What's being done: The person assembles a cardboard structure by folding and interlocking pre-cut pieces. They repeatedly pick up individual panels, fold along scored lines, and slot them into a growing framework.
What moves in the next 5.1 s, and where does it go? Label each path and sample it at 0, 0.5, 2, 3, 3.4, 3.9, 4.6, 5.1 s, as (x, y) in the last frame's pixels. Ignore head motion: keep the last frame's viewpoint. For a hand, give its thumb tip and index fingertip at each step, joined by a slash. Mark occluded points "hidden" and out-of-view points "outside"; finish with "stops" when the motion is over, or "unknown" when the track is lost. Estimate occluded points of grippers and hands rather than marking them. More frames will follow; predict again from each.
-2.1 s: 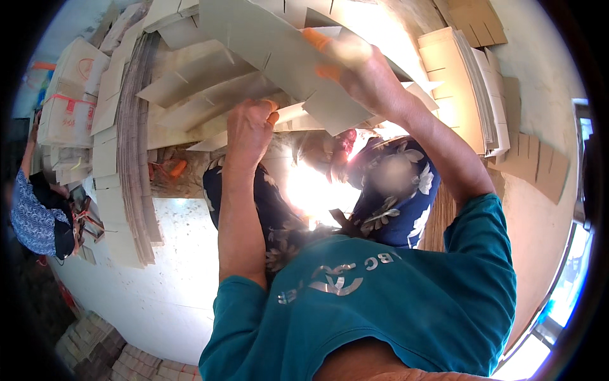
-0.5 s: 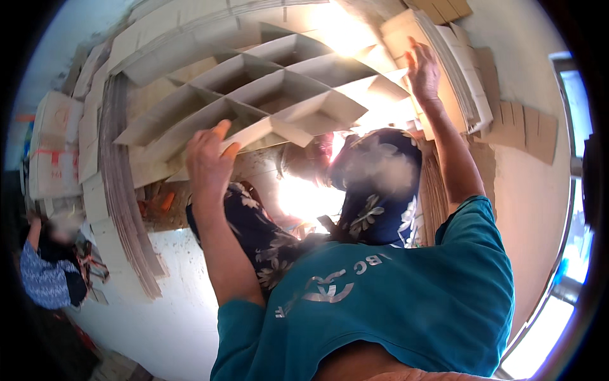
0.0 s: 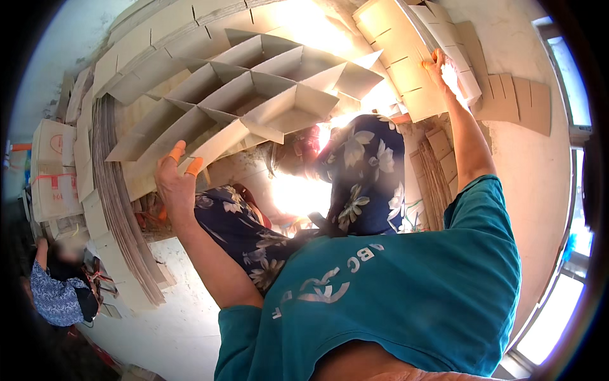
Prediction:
cardboard divider grid: (243, 95) (233, 98) (218, 118) (224, 105) (221, 107) (221, 108) (97, 211) (98, 204)
short slotted cardboard panel: (404, 55) (372, 24) (143, 151) (157, 156) hidden hidden hidden hidden
left hand: (196, 164)/(181, 146) (185, 173)/(172, 158) (184, 168)/(180, 161) (185, 163)/(178, 156) (186, 158)/(164, 136) (186, 120)/(188, 109) (100, 215)/(91, 212) (154, 168)/(145, 168)
right hand: (419, 62)/(430, 58) outside (146, 99)/(134, 94) (180, 145)/(167, 135) (217, 50)/(213, 29) (254, 98)/(253, 88) (412, 44)/(424, 29) (423, 48)/(437, 37)

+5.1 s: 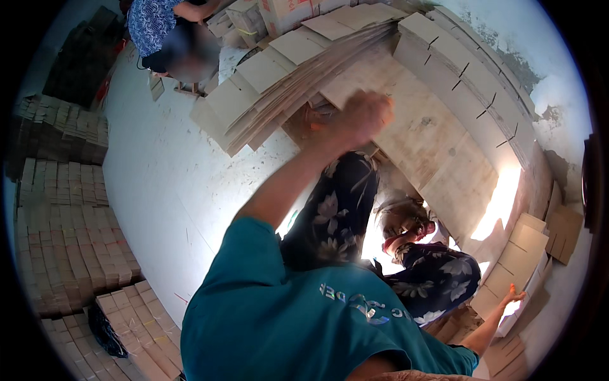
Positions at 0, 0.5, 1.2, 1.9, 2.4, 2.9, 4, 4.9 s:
short slotted cardboard panel: (512, 267) (552, 231) (551, 182) (544, 182) (542, 176) (539, 170) (530, 166) (532, 172)
long slotted cardboard strip: (463, 76) (463, 76) (463, 76) (466, 95) (448, 127) (453, 163) (450, 171) (455, 178)
long slotted cardboard strip: hidden hidden hidden hidden (497, 101) (497, 101) (480, 121) (482, 155)
left hand: (390, 119)/(384, 109) (441, 148)/(443, 138) (492, 122)/(502, 111) (499, 126)/(507, 128) (488, 156)/(499, 158) (500, 159)/(507, 146) (491, 136)/(505, 137) (486, 181)/(496, 177)
right hand: (516, 279)/(529, 283) (553, 264)/(554, 259) (537, 193)/(535, 193) (533, 185)/(528, 187) (530, 183)/(527, 185) (521, 176)/(518, 179) (515, 174)/(512, 174) (524, 181)/(520, 186)

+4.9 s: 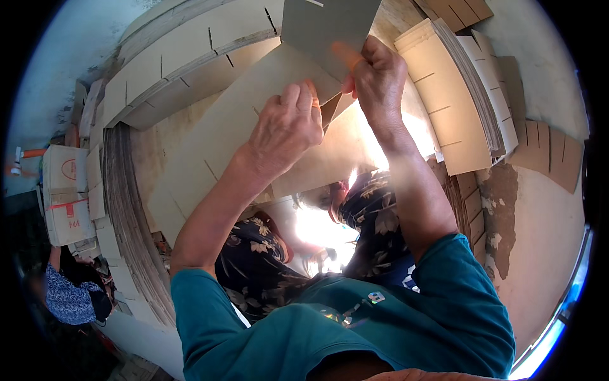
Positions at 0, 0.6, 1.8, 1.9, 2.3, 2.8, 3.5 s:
short slotted cardboard panel: (324, 38) (326, 33) (306, 26) (308, 26) (287, 36) (294, 76) (328, 97)
long slotted cardboard strip: (280, 150) (284, 155) (287, 162) (287, 162) (284, 186) (295, 187) (283, 181)
long slotted cardboard strip: (247, 129) (270, 116) (264, 132) (263, 134) (262, 165) (263, 158) (270, 157)
long slotted cardboard strip: (195, 46) (194, 48) (165, 68) (167, 75) (169, 119) (215, 132) (238, 124)
left hand: (304, 111)/(307, 92) (231, 46)/(229, 36) (210, 38)/(214, 13) (218, 46)/(223, 19) (219, 79)/(220, 51) (221, 127)/(202, 100) (244, 138)/(211, 108)
right hand: (339, 47)/(344, 57) (338, 48)/(343, 54) (331, 62)/(334, 60) (331, 63)/(336, 57) (322, 83)/(326, 77) (292, 76)/(290, 79) (438, 85)/(454, 67)

